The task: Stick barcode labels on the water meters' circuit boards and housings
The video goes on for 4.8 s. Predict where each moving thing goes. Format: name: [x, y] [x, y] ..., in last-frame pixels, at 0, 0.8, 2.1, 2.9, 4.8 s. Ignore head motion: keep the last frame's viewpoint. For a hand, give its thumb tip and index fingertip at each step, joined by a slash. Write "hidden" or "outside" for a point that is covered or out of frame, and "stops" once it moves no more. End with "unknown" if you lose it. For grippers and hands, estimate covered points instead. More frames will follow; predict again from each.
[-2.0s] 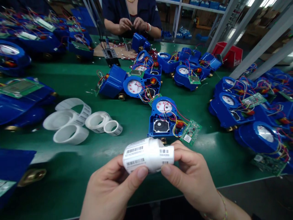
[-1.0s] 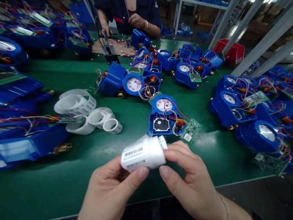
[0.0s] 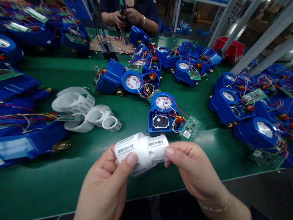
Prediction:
roll of white barcode labels: [139, 153] [138, 154] [133, 168] [132, 164] hidden
left hand: [136, 151]/[135, 140] [141, 151]/[133, 149] [143, 172]/[103, 141] [144, 171]/[115, 150] unknown
right hand: [164, 153]/[167, 167] [159, 159]/[157, 152] [168, 166]/[162, 162] [170, 165]/[161, 166] [173, 154]/[166, 156]

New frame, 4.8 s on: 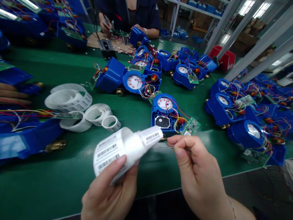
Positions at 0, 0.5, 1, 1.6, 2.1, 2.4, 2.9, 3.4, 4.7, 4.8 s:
roll of white barcode labels: hidden hidden [123, 136] [121, 128] stops
white barcode sticker: [171, 145] [232, 129] [214, 117] [241, 98] [223, 75] [223, 82] [233, 96] [190, 140] [187, 138] [186, 138]
green circuit board: [191, 128] [191, 128] [191, 128] [197, 115] [186, 110] [184, 115] [183, 118] [186, 120] stops
right hand: [179, 151]/[173, 152] [206, 152]/[237, 140] [188, 141]/[215, 122] [190, 131]/[238, 103] [205, 119]/[212, 86] [201, 128]/[211, 91] [224, 137]/[227, 106] [192, 138]/[193, 143] [186, 136]/[192, 141] [185, 136]/[192, 140]

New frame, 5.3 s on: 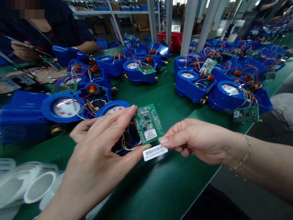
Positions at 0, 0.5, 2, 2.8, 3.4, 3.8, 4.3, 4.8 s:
white barcode sticker: [155, 152] [155, 153] [154, 148] [165, 140] [165, 155] [179, 77] [116, 178] [206, 67]
blue water meter: [118, 127] [118, 127] [118, 127] [118, 127] [118, 127] [122, 136] [123, 137] [111, 142]
green circuit board: [148, 123] [148, 124] [147, 124] [147, 124] [154, 148] [150, 112] [150, 103] [128, 96]
left hand: [144, 140]/[135, 110] [143, 141]/[135, 110] [142, 141]/[136, 111] [146, 145]/[126, 101] [125, 159]/[86, 128] [111, 152]/[110, 141] [98, 144]/[107, 140] [81, 150]/[100, 140]
right hand: [157, 149]/[166, 150] [157, 152]/[165, 152] [155, 146]/[163, 145] [168, 137]/[176, 141] [159, 157]/[162, 170] [159, 124]/[179, 81] unknown

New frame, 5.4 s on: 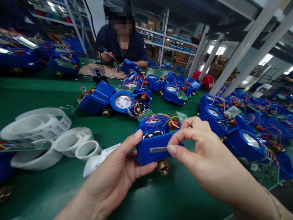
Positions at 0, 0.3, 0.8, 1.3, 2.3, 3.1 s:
white barcode sticker: [159, 150] [161, 146] [162, 144] [163, 143] stops
right hand: [169, 146]/[168, 154] [170, 143]/[170, 149] [171, 141]/[171, 145] [172, 142]/[172, 146] [171, 140]/[170, 145] [170, 140]/[169, 144]

